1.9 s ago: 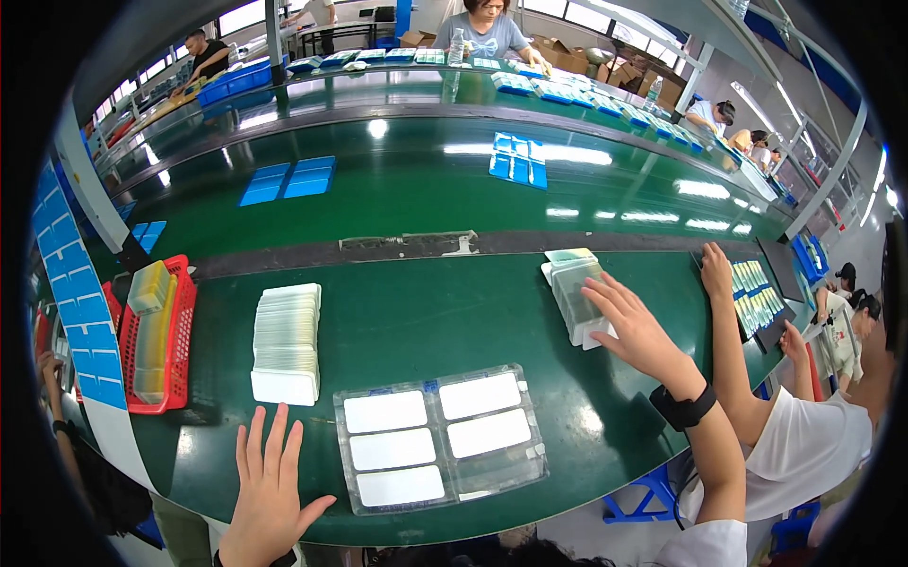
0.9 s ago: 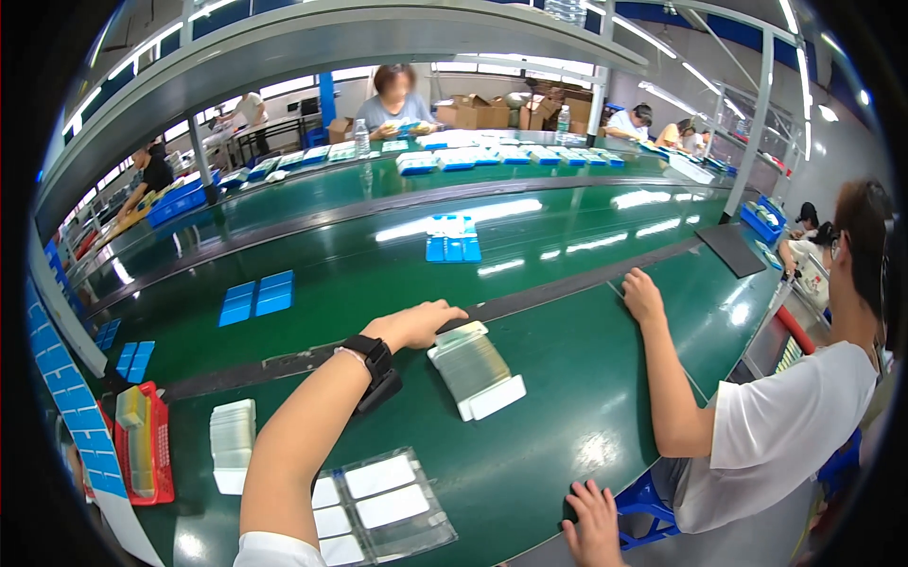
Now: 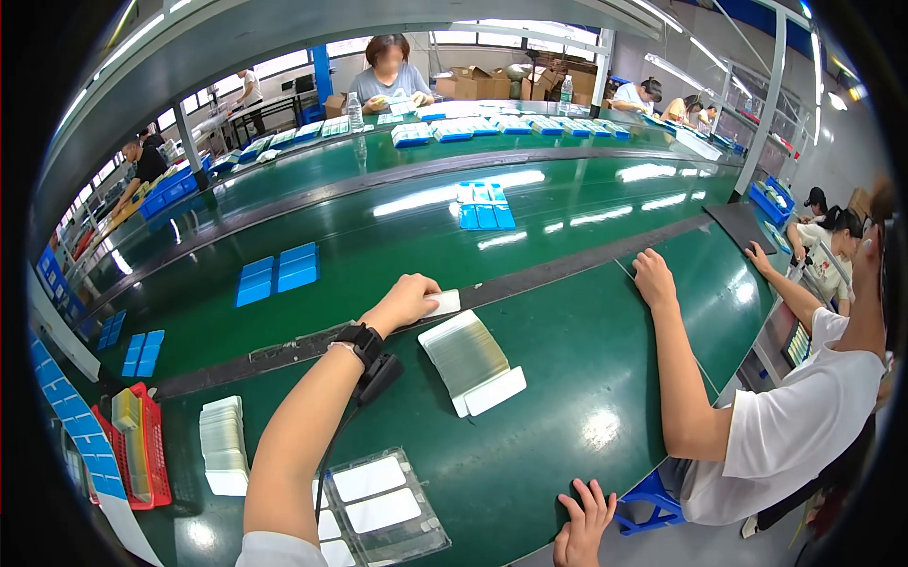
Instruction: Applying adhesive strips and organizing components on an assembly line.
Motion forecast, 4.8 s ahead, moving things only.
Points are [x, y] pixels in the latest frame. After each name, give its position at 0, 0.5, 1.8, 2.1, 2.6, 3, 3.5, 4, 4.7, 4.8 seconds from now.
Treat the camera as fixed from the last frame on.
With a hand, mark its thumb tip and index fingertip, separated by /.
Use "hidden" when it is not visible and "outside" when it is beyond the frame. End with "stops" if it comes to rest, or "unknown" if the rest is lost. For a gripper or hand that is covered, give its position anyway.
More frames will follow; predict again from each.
stack of white panels: [470, 363] [470, 363] [492, 368] [487, 364] [474, 362] [470, 370] [477, 369] [465, 362] stops
left hand: [436, 304]/[437, 295] [456, 308]/[454, 306] [499, 388]/[482, 307] [483, 391]/[479, 305] [471, 401]/[463, 310] [432, 414]/[479, 324] [449, 416]/[482, 320] [426, 403]/[428, 296] [220, 517]/[186, 467] [224, 506]/[200, 457]
right hand: [571, 497]/[569, 476] [569, 496]/[567, 474] [572, 502]/[569, 475] [506, 406]/[517, 338] [483, 394]/[495, 324] [482, 395]/[494, 326] [483, 396]/[493, 327] [481, 396]/[492, 325] [480, 399]/[458, 340] [462, 399]/[460, 338]

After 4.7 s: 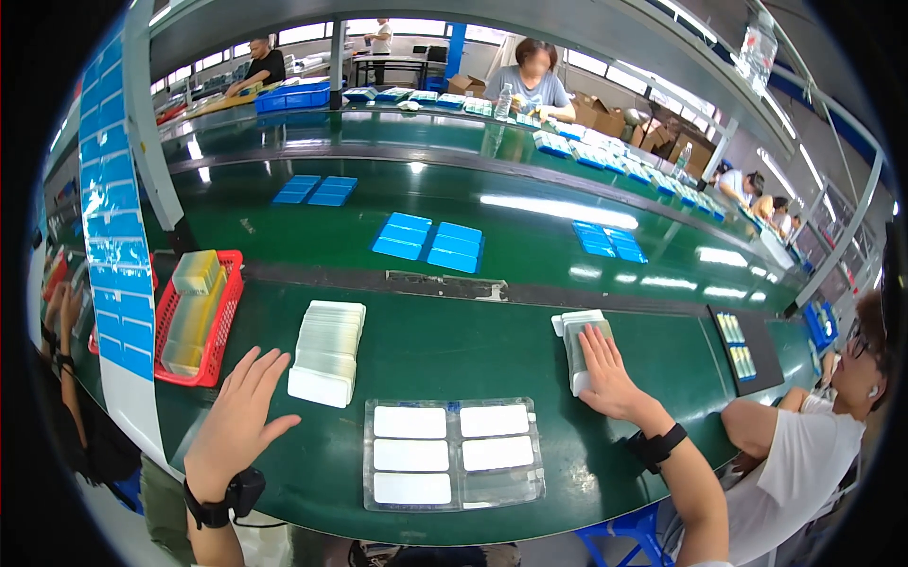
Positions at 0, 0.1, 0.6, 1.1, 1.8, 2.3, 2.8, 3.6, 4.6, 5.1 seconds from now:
stack of white panels: [583, 349] [583, 349] [589, 362] [590, 362] [591, 368] [595, 374] stops
white rectangular panel: hidden hidden hidden hidden hidden hidden [611, 454] [500, 488] stops
left hand: [296, 423]/[283, 357] [311, 412]/[308, 352] [356, 381]/[341, 324] [350, 384]/[334, 328] [349, 382]/[332, 328] [348, 388]/[327, 334] [302, 473]/[313, 431] [433, 547]/[409, 499] [349, 510]/[313, 458] [336, 488]/[321, 450]
right hand: [582, 388]/[586, 333] [574, 382]/[585, 332] [561, 367]/[582, 322] [554, 367]/[582, 316] [558, 373]/[580, 328] [565, 373]/[583, 330] [611, 475]/[604, 450] [473, 542]/[495, 490] [609, 481]/[640, 434] [617, 428]/[644, 363]

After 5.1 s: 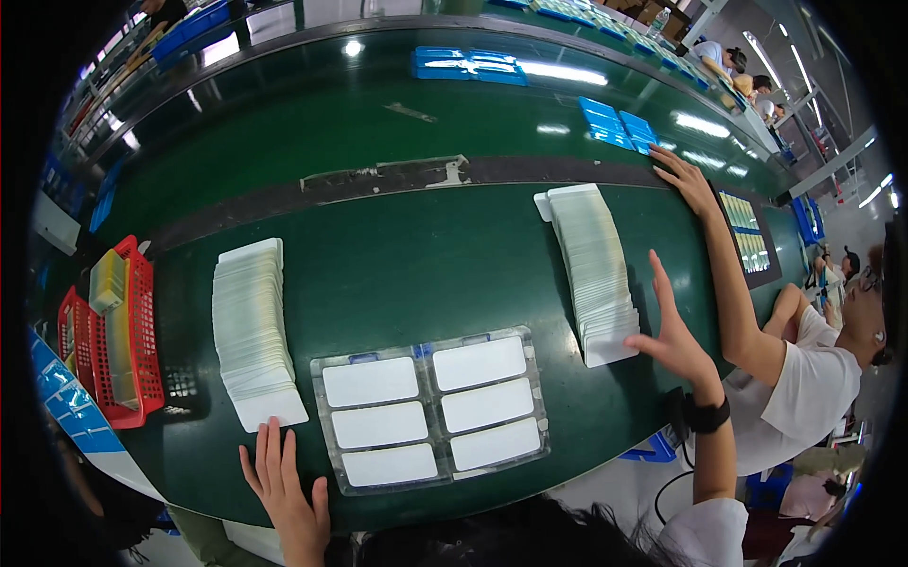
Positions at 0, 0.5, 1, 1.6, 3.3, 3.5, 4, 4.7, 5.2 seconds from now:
roll strip of blue adhesive films: [68, 404] [68, 404] [68, 404] [68, 404] [68, 404] [68, 404] [96, 424] [134, 467] hidden
blue adhesive film sheet: hidden hidden hidden hidden hidden hidden [162, 461] [232, 546] outside
left hand: [315, 477]/[285, 437] [310, 478]/[289, 438] [310, 479]/[291, 439] [313, 481]/[294, 440] [422, 512]/[341, 478] [205, 485]/[146, 490] [267, 523]/[259, 517] outside outside
right hand: [623, 337]/[653, 256] [613, 278]/[623, 242] [608, 280]/[619, 249] [608, 194]/[607, 188] [554, 454]/[570, 404] [562, 458]/[595, 403] [347, 543]/[297, 495] [237, 530]/[218, 473] outside

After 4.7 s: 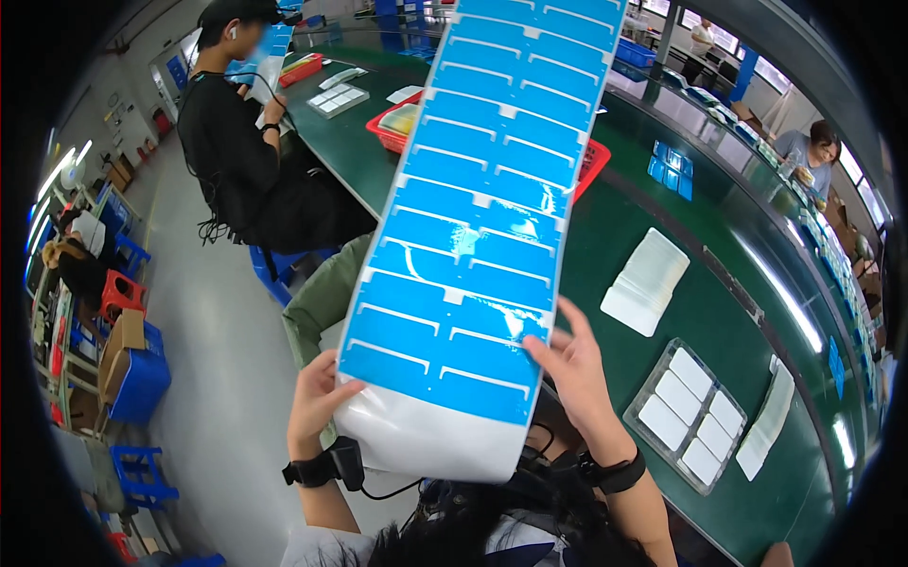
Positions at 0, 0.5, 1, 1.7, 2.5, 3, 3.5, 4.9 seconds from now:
roll strip of blue adhesive films: [490, 213] [530, 108] [459, 60] [542, 136] stops
blue adhesive film sheet: [450, 340] [480, 336] [720, 400] [740, 440] [698, 418] [704, 412] [701, 420] [689, 420]
left hand: [364, 386]/[359, 357] [390, 399]/[376, 376] [358, 307]/[342, 282] [701, 365]/[709, 344] [654, 356]/[648, 353] [657, 351]/[655, 348] [619, 406]/[624, 400] [640, 419]/[657, 407]
right hand: [529, 337]/[548, 301] [412, 380]/[422, 367] [778, 392]/[770, 379] [767, 459]/[799, 449] [740, 463]/[749, 447] [749, 454]/[760, 437] [746, 465]/[781, 448] [694, 470]/[710, 453]

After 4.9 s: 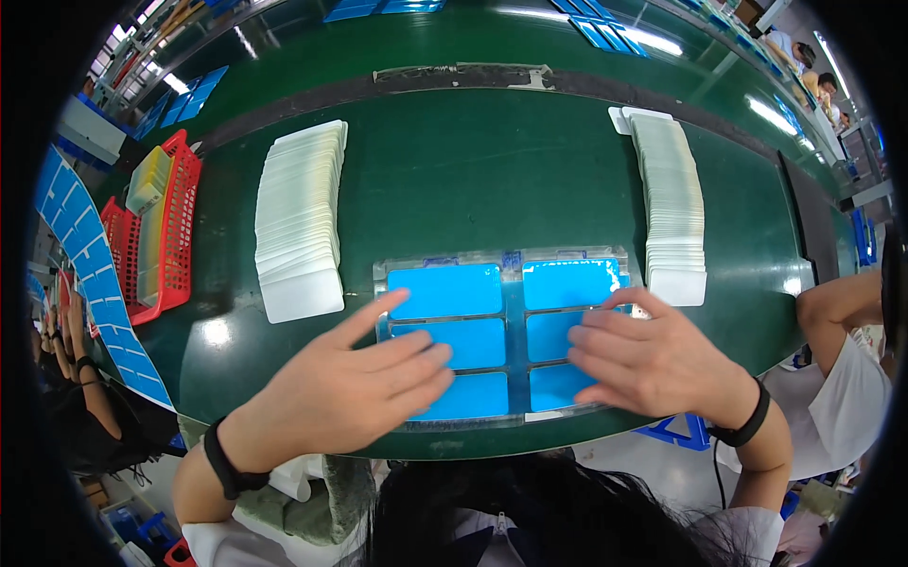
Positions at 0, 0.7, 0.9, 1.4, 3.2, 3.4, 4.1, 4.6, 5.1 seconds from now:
blue adhesive film sheet: [514, 337] [514, 341] [519, 339] [473, 338] [529, 7] stops
small bunch of white panels: hidden hidden hidden hidden [299, 338] [298, 340] [445, 326] [429, 383] [437, 419]
small bunch of white panels: hidden hidden hidden hidden [671, 331] [670, 328] [572, 318] [585, 375] [592, 398]
white rectangular panel: hidden hidden hidden hidden hidden hidden hidden [423, 360] [451, 343]
left hand: [420, 408]/[434, 373] [408, 381]/[434, 299] [305, 394]/[287, 313] [274, 373]/[252, 333] [282, 377]/[292, 338] [281, 376]/[291, 338] [421, 358]/[445, 314] [426, 413]/[439, 378] [445, 467]/[450, 425]
right hand: [579, 396]/[592, 356] [563, 302]/[547, 263] [589, 304]/[589, 271] [658, 171]/[672, 78] [684, 362]/[676, 326] [680, 354]/[674, 316] [591, 346]/[574, 303] [596, 397]/[583, 363] [592, 431]/[586, 398]

